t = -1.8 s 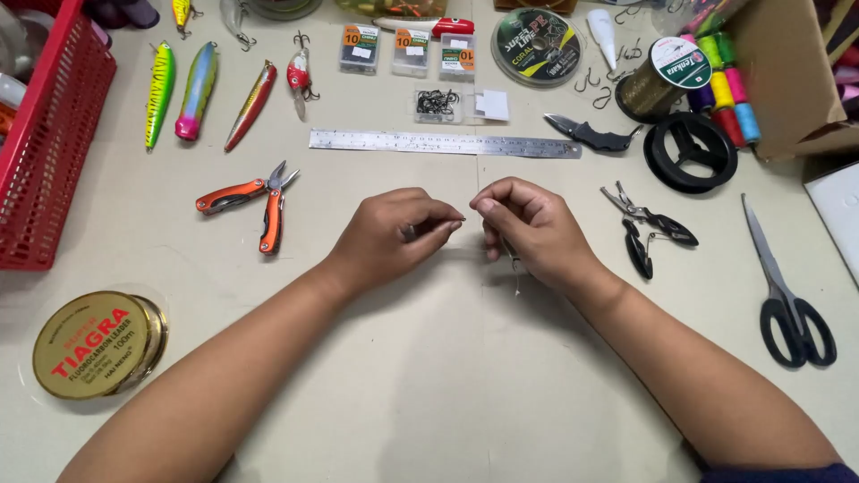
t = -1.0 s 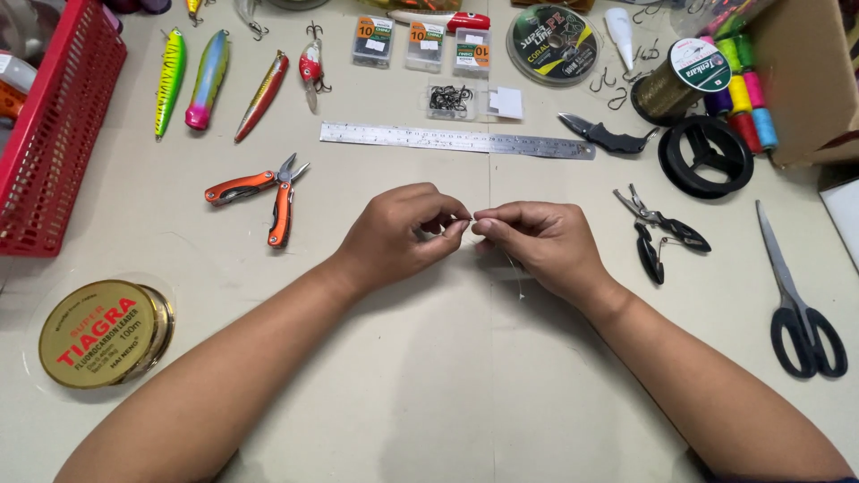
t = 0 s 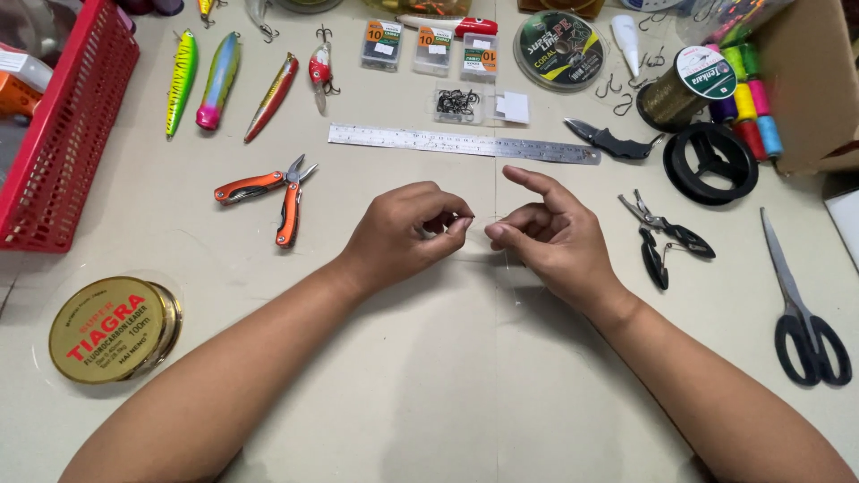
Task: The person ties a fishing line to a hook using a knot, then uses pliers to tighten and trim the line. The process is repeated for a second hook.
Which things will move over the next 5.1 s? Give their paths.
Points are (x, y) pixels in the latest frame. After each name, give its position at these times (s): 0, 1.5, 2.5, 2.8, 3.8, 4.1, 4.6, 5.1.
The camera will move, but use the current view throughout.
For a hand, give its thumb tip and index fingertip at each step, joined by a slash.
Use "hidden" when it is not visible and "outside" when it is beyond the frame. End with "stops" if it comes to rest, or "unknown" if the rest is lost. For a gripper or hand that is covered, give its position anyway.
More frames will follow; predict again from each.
small black fishing hook: (470, 217) (483, 224) (487, 229) (476, 214) (479, 230) (485, 232) (484, 229) (478, 221)
clear fishing line: (494, 241) (508, 260) (494, 229) (486, 218) (471, 207) (477, 205) (480, 206) (480, 250)
left hand: (465, 222)/(469, 214) (469, 225)/(476, 222) (475, 230)/(484, 229) (466, 218)/(472, 217) (473, 233)/(472, 229) (476, 232)/(472, 235) (471, 224)/(473, 232) (461, 223)/(472, 224)
right hand: (496, 232)/(506, 170) (491, 230)/(485, 220) (495, 232)/(492, 230) (495, 220)/(495, 212) (488, 227)/(483, 226) (492, 220)/(487, 221) (495, 228)/(485, 229) (483, 241)/(476, 241)

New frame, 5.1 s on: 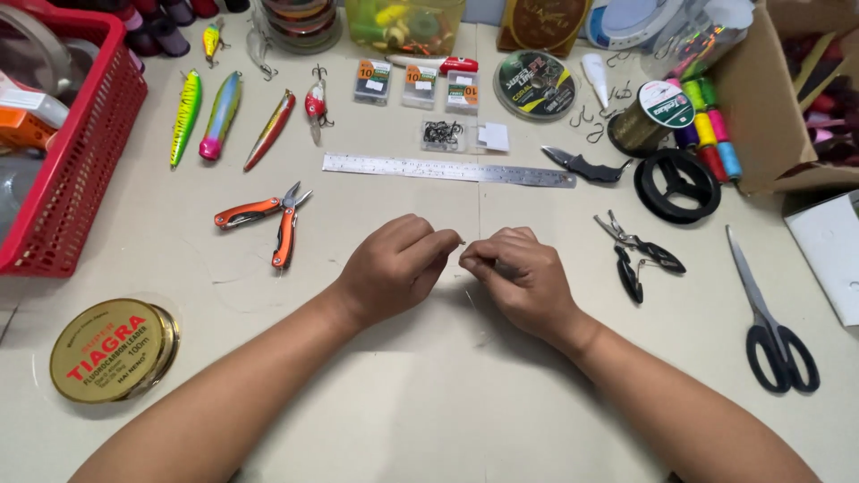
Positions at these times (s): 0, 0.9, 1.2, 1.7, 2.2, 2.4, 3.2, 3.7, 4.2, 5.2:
small black fishing hook: (462, 241) (456, 225) (455, 221) (462, 230) (464, 239) (469, 241) (458, 228) (462, 232) (466, 239) (458, 228)
clear fishing line: (464, 268) (459, 231) (458, 223) (462, 237) (465, 241) (446, 216) (457, 212) (457, 240) (458, 222) (456, 240)
left hand: (447, 243)/(457, 244) (441, 229)/(450, 225) (445, 230)/(452, 220) (453, 237)/(459, 232) (452, 238)/(452, 240) (458, 239)/(455, 245) (444, 224)/(453, 225) (452, 237)/(459, 230) (455, 234)/(455, 239) (444, 221)/(453, 224)
right hand: (467, 260)/(461, 260) (461, 251)/(461, 243) (461, 234)/(461, 220) (461, 246)/(459, 236) (470, 242)/(473, 248) (475, 234)/(477, 237) (489, 236)/(488, 232) (456, 246)/(459, 234) (470, 240)/(476, 246) (491, 227)/(491, 212)

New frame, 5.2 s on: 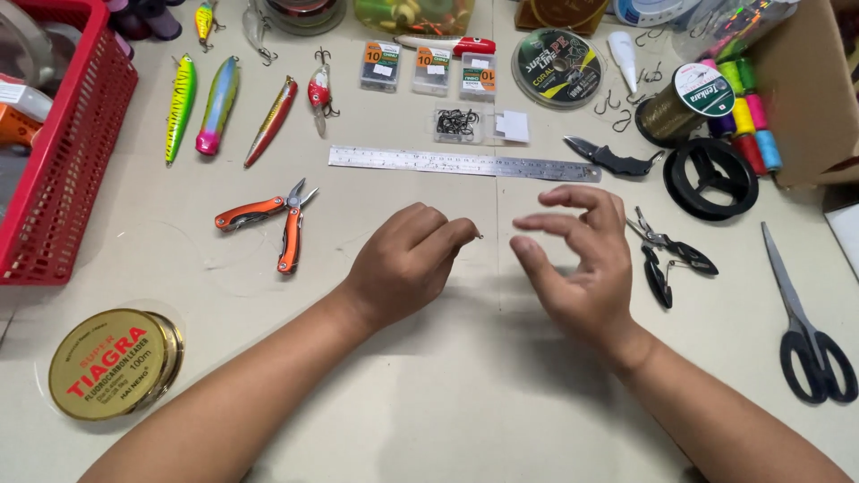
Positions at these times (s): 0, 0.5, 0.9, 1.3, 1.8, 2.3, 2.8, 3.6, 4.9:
small black fishing hook: (479, 235) (481, 241) (487, 246) (491, 254) (477, 231) (484, 240) (486, 243) (491, 254) (480, 249)
clear fishing line: (476, 248) (473, 250) (469, 222) (469, 223) (479, 242) (478, 249) (474, 223) (489, 262) (482, 256)
left hand: (463, 227)/(473, 231) (467, 237)/(476, 236) (472, 239)/(473, 250) (478, 245)/(478, 251) (460, 228)/(468, 230) (468, 239)/(473, 236) (476, 243)/(478, 244) (479, 249)/(479, 254) (469, 253)/(478, 259)
right hand: (517, 237)/(516, 219) (472, 253)/(478, 251) (499, 236)/(497, 248) (493, 245)/(487, 249) (489, 252)/(491, 247) (478, 252)/(481, 251) (495, 246)/(490, 247) (499, 246)/(489, 253) (488, 243)/(486, 257)

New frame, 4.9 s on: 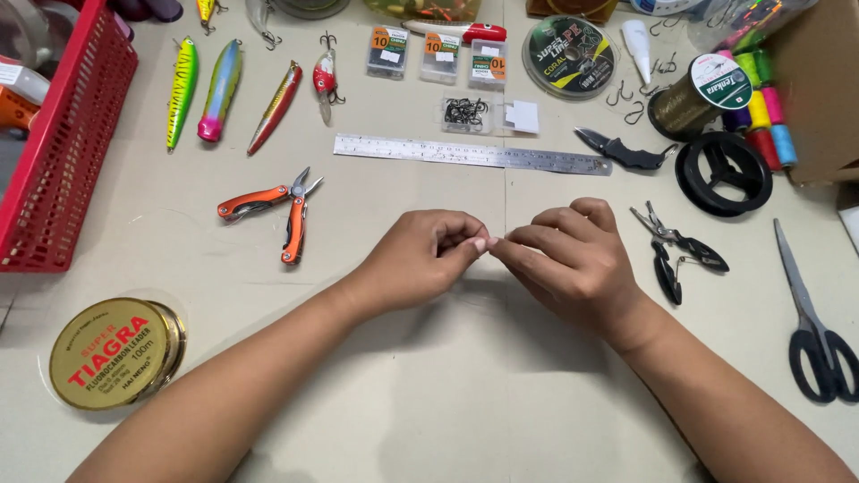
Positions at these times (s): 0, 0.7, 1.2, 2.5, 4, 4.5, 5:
small black fishing hook: (490, 241) (500, 246) (505, 237) (504, 234) (508, 255) (487, 231) (496, 242)
clear fishing line: (491, 248) (500, 251) (494, 272) (504, 269) (480, 315) (466, 306) (470, 309)
left hand: (478, 245)/(486, 251) (486, 246)/(496, 247) (492, 247)/(501, 236) (507, 246)/(513, 239) (507, 265)/(510, 264) (485, 242)/(491, 242) (497, 254)/(502, 254)
right hand: (499, 235)/(496, 249) (505, 241)/(505, 247) (513, 234)/(514, 236) (518, 234)/(518, 229) (510, 269)/(520, 257) (504, 254)/(500, 228) (507, 245)/(503, 232)

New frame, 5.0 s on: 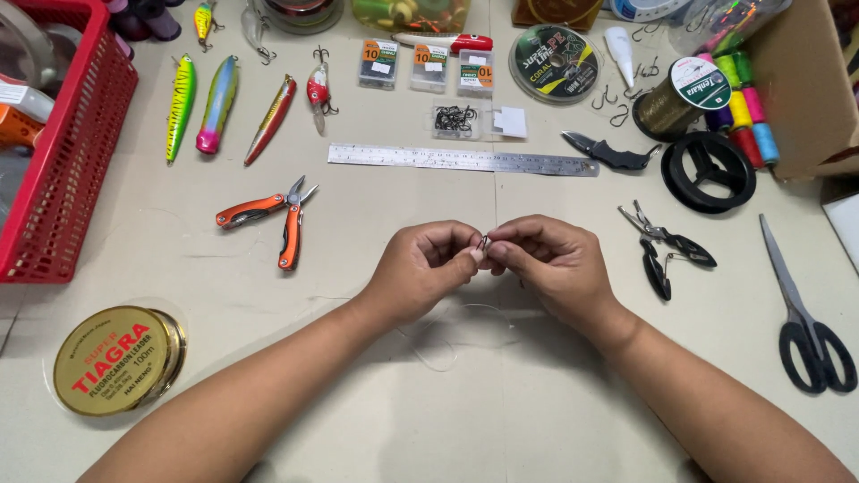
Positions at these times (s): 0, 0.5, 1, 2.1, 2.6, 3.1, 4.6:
small black fishing hook: (483, 243) (478, 236) (463, 215) (473, 223) (474, 225) stops
clear fishing line: (460, 309) (459, 305) (463, 279) (468, 285) stops
left hand: (484, 255)/(490, 254) (474, 246)/(480, 246) (456, 227)/(463, 227) (468, 236)/(472, 233) stops

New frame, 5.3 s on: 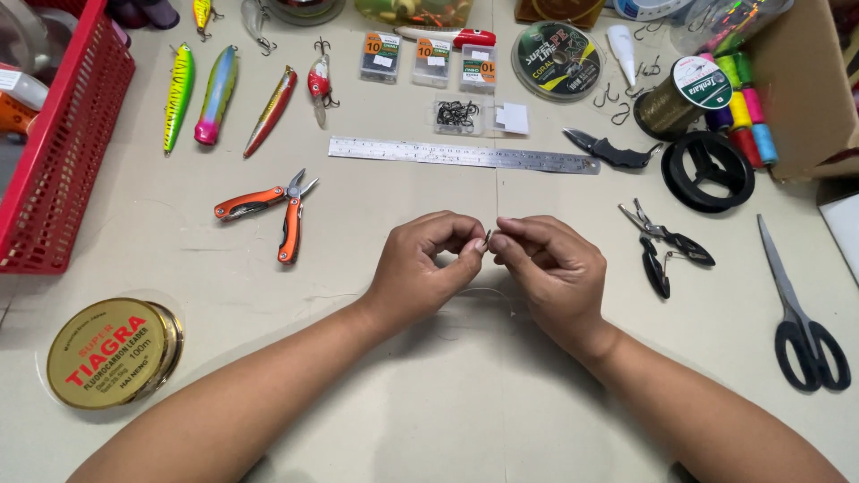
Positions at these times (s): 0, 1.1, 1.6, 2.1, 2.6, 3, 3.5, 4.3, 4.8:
small black fishing hook: (487, 237) (470, 211) (470, 213) (466, 213) (479, 223) (487, 229) (475, 216) (484, 230) (487, 233)
clear fishing line: (476, 290) (450, 309) (461, 260) (463, 261) (480, 278) (485, 284) (475, 282) (485, 311) (491, 265)
left hand: (479, 243)/(486, 239) (472, 220)/(481, 224) (473, 223)/(478, 228) (469, 226)/(477, 231) (477, 233)/(487, 240) (482, 236)/(490, 242) (472, 223)/(478, 227) (477, 224)/(482, 224) (482, 241)/(486, 227)
right hand: (499, 238)/(501, 221) (467, 252)/(458, 268) (468, 258)/(476, 288) (464, 269)/(472, 292) (496, 237)/(494, 225) (501, 234)/(495, 234) (484, 245)/(481, 226) (494, 235)/(488, 230) (504, 238)/(503, 236)

